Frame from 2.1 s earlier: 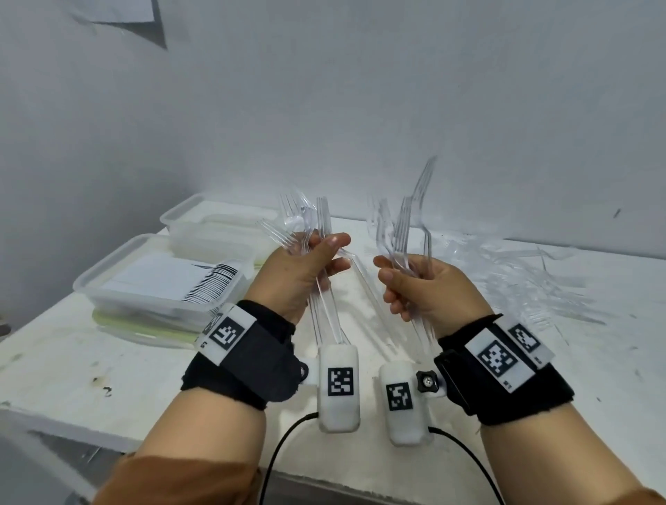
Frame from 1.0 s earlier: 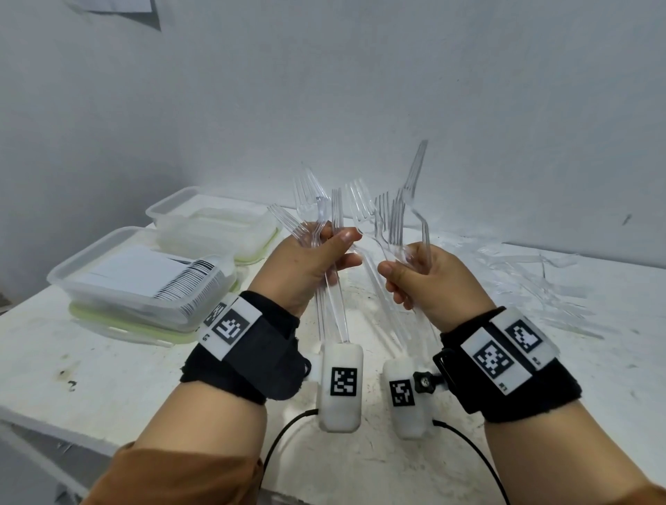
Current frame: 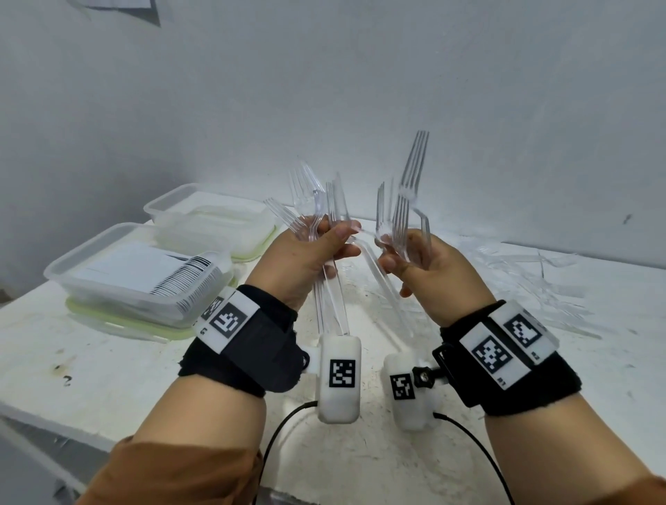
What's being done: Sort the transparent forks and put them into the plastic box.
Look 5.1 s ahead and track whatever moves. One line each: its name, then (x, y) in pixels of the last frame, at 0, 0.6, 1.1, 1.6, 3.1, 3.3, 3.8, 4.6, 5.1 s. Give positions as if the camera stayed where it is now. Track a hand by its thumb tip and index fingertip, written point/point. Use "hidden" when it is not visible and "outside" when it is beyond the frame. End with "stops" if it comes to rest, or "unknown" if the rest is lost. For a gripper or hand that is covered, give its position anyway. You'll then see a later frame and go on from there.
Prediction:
stack of clear plastic forks: (405, 237) (395, 246) (415, 236) (423, 230) (398, 231) (390, 234) (401, 228) (406, 228) (388, 232)
left hand: (347, 221)/(346, 224) (347, 227)/(346, 224) (353, 222)/(346, 220) (354, 222)/(350, 221) (338, 220)/(335, 222) (341, 219)/(334, 221) (342, 222)/(332, 227) (349, 217)/(342, 219) (346, 227)/(342, 226)
right hand: (380, 256)/(378, 239) (369, 268)/(374, 261) (392, 246)/(387, 235) (388, 244)/(386, 228) (367, 239)/(361, 230) (360, 243)/(356, 236) (372, 231)/(372, 244) (375, 240)/(362, 225) (362, 242)/(347, 241)

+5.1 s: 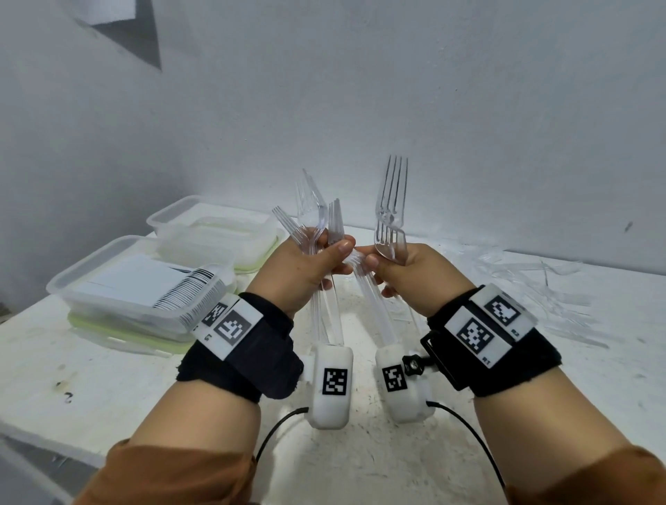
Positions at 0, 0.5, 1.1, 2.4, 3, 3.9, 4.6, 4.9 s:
bunch of clear plastic forks: (317, 247) (313, 242) (317, 242) (316, 236) (317, 234) (323, 219) (315, 231) (312, 231)
stack of clear plastic forks: (392, 243) (396, 234) (404, 232) (389, 226) (364, 249) (386, 228) (364, 230) (364, 231)
left hand: (350, 239)/(346, 237) (344, 230)/(341, 229) (345, 229)/(343, 229) (345, 223)/(340, 221) (349, 227)/(341, 221) (343, 213)/(350, 195) (350, 221)/(345, 211) (332, 203)/(347, 215)
right hand: (366, 253)/(351, 252) (377, 244)/(371, 243) (372, 249)/(360, 230) (390, 223)/(368, 228) (367, 237)/(352, 256) (373, 241)/(368, 239) (349, 241)/(345, 239) (351, 240)/(348, 237)

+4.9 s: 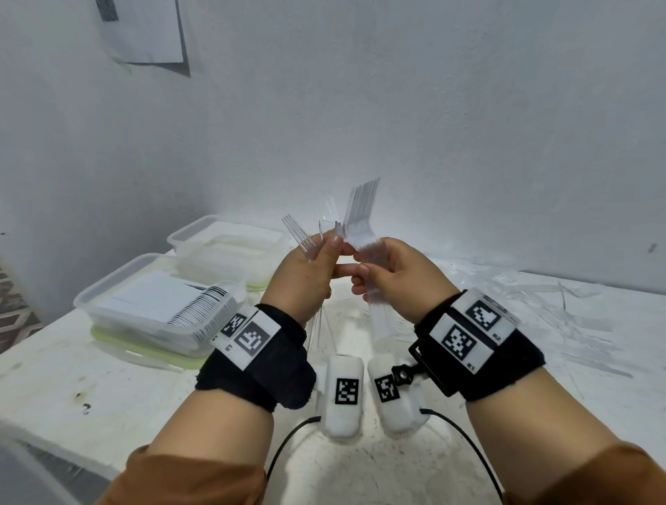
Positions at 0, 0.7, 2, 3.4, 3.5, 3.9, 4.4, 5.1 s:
bunch of clear plastic forks: (319, 253) (316, 237) (276, 237) (362, 206) (364, 202) (369, 185) (375, 195) (405, 192)
stack of clear plastic forks: (370, 253) (375, 247) (339, 249) (424, 222) (424, 219) (432, 192) (444, 199) (481, 207)
left hand: (339, 226)/(354, 238) (347, 219)/(346, 232) (296, 208)/(306, 214) (404, 201)/(399, 169) (403, 187)/(401, 170) (388, 148)/(411, 137) (421, 170)/(407, 177) (462, 178)/(441, 141)
right hand: (358, 262)/(354, 259) (358, 247)/(356, 240) (324, 251)/(317, 244) (398, 228)/(396, 224) (398, 227)/(398, 216) (408, 204)/(414, 192) (415, 211)/(421, 196) (446, 219)/(455, 207)

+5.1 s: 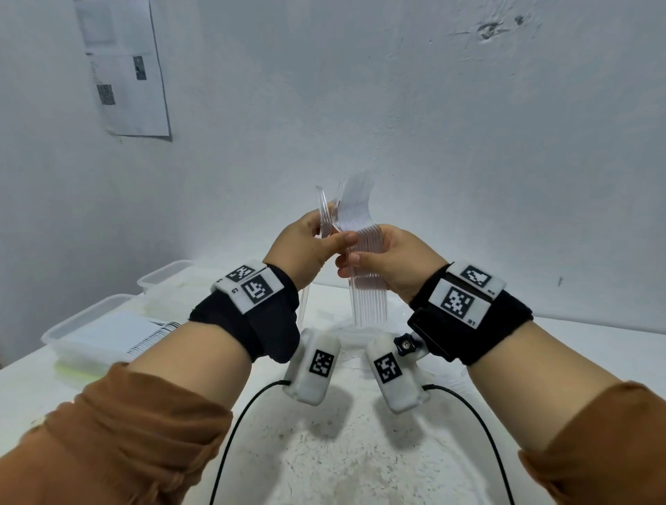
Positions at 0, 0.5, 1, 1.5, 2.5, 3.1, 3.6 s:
bunch of clear plastic forks: (317, 237) (299, 241) (256, 208) (191, 193) hidden hidden hidden
stack of clear plastic forks: (364, 248) (352, 236) (286, 209) (196, 192) (122, 198) (143, 216) (158, 232)
left hand: (355, 227)/(344, 200) (298, 170)/(332, 202) (253, 188)/(266, 183) (191, 190)/(199, 185) (133, 172)/(142, 180) (152, 194)/(158, 209) (148, 217)/(161, 235)
right hand: (343, 257)/(342, 248) (333, 248)/(338, 233) (278, 225)/(281, 212) (202, 211)/(199, 196) (150, 224)/(140, 208) (151, 236)/(162, 208) (180, 249)/(177, 227)

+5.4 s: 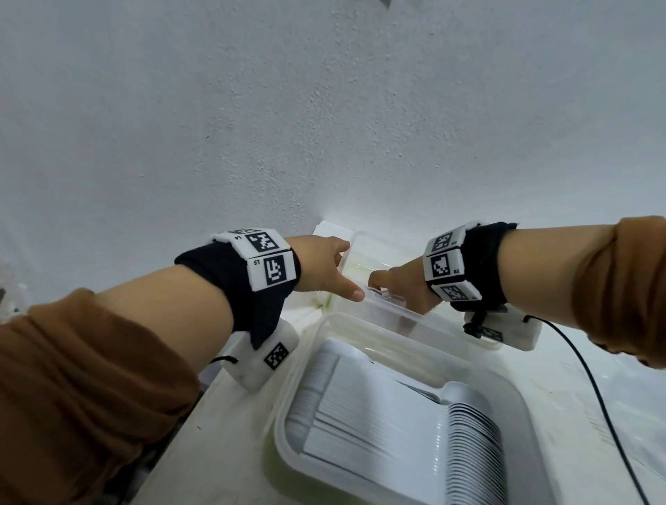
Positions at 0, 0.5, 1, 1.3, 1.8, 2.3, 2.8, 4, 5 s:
few clear plastic forks: hidden hidden hidden hidden hidden hidden hidden (663, 437) outside
left hand: (363, 297)/(352, 259) (363, 296)/(350, 251) (363, 297)/(349, 248) (363, 296)/(349, 250) (378, 266)/(352, 230) (554, 275)/(511, 271) outside/(630, 381) outside outside

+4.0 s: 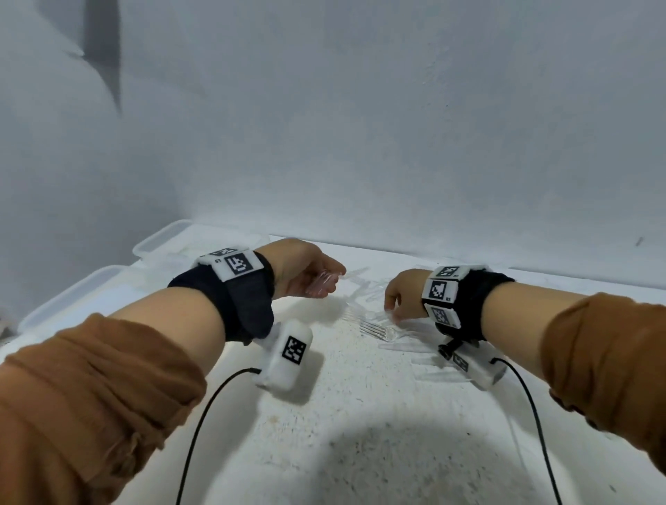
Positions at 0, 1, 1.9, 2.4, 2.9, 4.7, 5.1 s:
few clear plastic forks: (324, 282) (319, 242) (417, 314) (400, 263) (413, 257) (461, 301) (436, 262)
few clear plastic forks: (393, 310) (393, 282) (512, 299) (490, 329) (495, 331) (554, 355) (571, 344)
left hand: (320, 272)/(342, 277) (320, 225)/(330, 228) (412, 332)/(404, 329) (414, 274)/(420, 281) (430, 268)/(427, 272) (458, 311)/(446, 321) (449, 268)/(441, 284)
right hand: (393, 312)/(387, 309) (395, 284)/(406, 289) (508, 310)/(519, 323) (483, 346)/(484, 347) (497, 355)/(488, 351) (539, 372)/(543, 384) unknown

